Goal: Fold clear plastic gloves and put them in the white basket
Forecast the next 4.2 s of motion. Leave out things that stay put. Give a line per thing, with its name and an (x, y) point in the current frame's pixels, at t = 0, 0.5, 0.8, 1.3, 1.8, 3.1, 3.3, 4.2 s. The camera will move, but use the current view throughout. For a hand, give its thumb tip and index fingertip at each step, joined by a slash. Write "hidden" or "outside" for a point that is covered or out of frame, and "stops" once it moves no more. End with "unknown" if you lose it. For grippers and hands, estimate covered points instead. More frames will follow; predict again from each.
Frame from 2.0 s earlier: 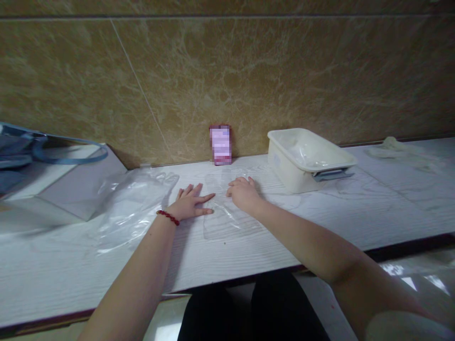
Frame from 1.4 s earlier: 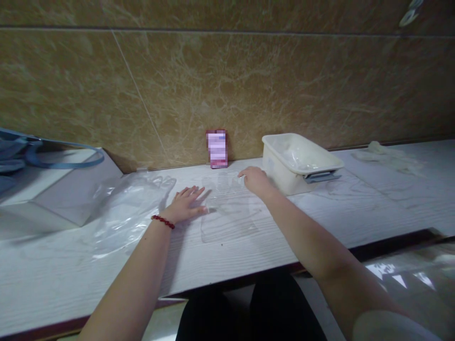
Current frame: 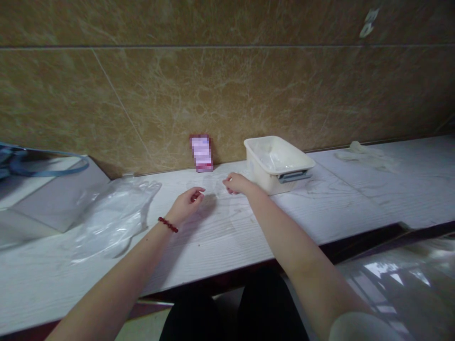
clear plastic glove: (215, 202) (216, 200) (217, 201) (217, 202) (216, 203) (208, 186) stops
left hand: (204, 196)/(206, 192) (220, 191)/(216, 184) (215, 193)/(215, 188) (217, 200)/(219, 193) (201, 215)/(205, 212) (193, 191)/(189, 182) (194, 185)/(191, 178) (191, 190)/(198, 183)
right hand: (223, 182)/(226, 186) (221, 176)/(223, 183) (227, 184)/(226, 186) (229, 195)/(226, 193) (233, 194)/(229, 191) (227, 182)/(228, 183) (227, 178)/(228, 180) (224, 180)/(226, 174)

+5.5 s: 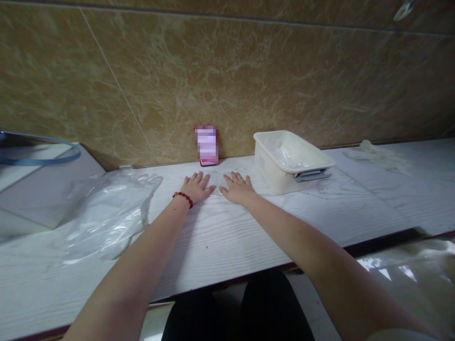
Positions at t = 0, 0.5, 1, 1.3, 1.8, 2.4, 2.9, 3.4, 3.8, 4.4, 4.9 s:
clear plastic glove: (216, 185) (220, 185) (217, 185) (216, 185) (216, 184) (217, 183) (222, 172) (213, 191) stops
left hand: (214, 187)/(209, 175) (206, 194)/(208, 186) (220, 196)/(219, 198) (221, 197)/(220, 195) (223, 198)/(221, 194) (221, 194)/(222, 188) (210, 178)/(215, 177) (200, 182)/(207, 177) (199, 184)/(206, 177) (198, 183)/(200, 180) (197, 178)/(208, 181)
right hand: (220, 187)/(225, 175) (239, 188)/(235, 182) (235, 200)/(229, 188) (233, 198)/(226, 192) (235, 193)/(227, 190) (233, 188)/(229, 189) (229, 175)/(233, 157) (224, 185)/(223, 186) (225, 182)/(221, 182) (225, 181)/(222, 179) (230, 183)/(227, 180)

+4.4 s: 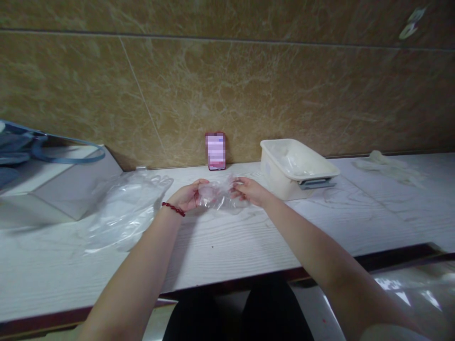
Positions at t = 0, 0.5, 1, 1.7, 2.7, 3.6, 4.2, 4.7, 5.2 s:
clear plastic glove: (219, 194) (221, 195) (221, 188) (219, 185) (222, 184) (223, 189) (223, 188) (226, 186) (229, 180)
left hand: (207, 186)/(209, 183) (206, 181)/(216, 184) (214, 187)/(215, 181) (214, 189)/(215, 177) (217, 195)/(217, 184) (219, 190)/(220, 186) (222, 196)/(222, 181) (222, 195)/(220, 175) (217, 190)/(212, 172)
right hand: (232, 185)/(229, 183) (236, 187)/(234, 184) (238, 175)/(233, 179) (230, 192)/(232, 182) (235, 188)/(236, 176) (233, 179)/(232, 184) (236, 178)/(234, 182) (237, 176)/(237, 179) (244, 169)/(244, 170)

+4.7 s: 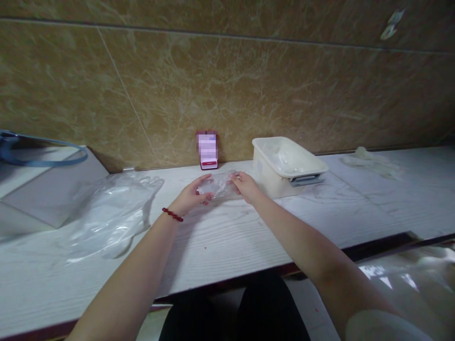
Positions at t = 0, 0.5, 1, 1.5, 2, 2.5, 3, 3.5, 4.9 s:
clear plastic glove: (218, 186) (221, 180) (294, 137) (286, 158) (281, 164) (284, 166) (285, 166) hidden hidden
left hand: (214, 195)/(212, 174) (209, 191)/(204, 172) (209, 190)/(210, 180) (210, 189)/(211, 181) (210, 189)/(211, 182) (210, 189)/(212, 183) (210, 189)/(211, 183) (212, 191)/(214, 186) (149, 197)/(128, 193)
right hand: (230, 175)/(230, 178) (236, 168)/(236, 170) (297, 113)/(296, 116) (276, 148)/(274, 148) (269, 158)/(264, 153) (277, 174)/(266, 167) (278, 165)/(272, 160) (262, 138)/(259, 139) (207, 183)/(209, 186)

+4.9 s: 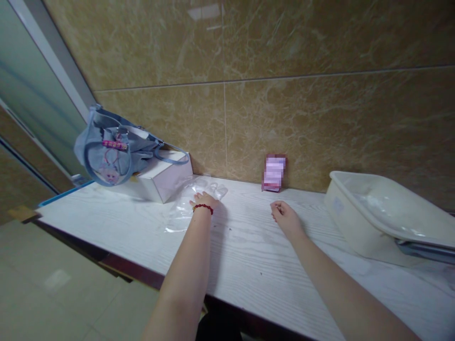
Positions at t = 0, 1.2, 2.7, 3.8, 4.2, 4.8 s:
clear plastic glove: (199, 196) (256, 217) (264, 219) (270, 220) stops
left hand: (217, 201)/(203, 192) (262, 218)/(259, 223) (270, 233)/(262, 210) (282, 236)/(274, 212) (277, 226)/(271, 207) (267, 210)/(270, 210)
right hand: (271, 204)/(271, 207) (265, 221)/(259, 212) (275, 218)/(274, 204) (282, 216)/(280, 213) (285, 207)/(284, 206) (281, 214)/(278, 208)

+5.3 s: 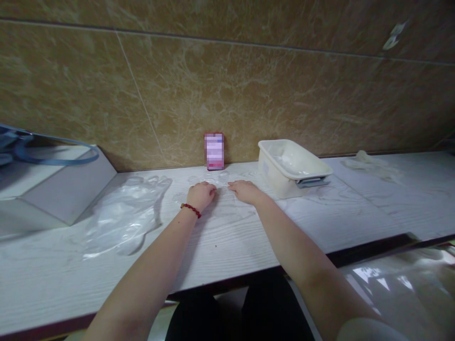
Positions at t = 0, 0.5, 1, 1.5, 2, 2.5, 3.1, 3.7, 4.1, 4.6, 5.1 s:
clear plastic glove: (219, 195) (221, 195) (219, 195) (215, 198) (211, 199) stops
left hand: (214, 191)/(216, 190) (222, 198)/(225, 192) (200, 187)/(202, 182) (176, 194)/(174, 192) (178, 191)/(178, 189) unknown
right hand: (237, 192)/(226, 191) (236, 191)/(225, 187) (242, 195)/(227, 187) (237, 190)/(227, 182) (225, 193)/(214, 189) (211, 207)/(200, 203) (208, 212)/(197, 208) (205, 205)/(201, 199) (215, 196)/(212, 187) (208, 206)/(203, 196) (209, 208)/(206, 197)

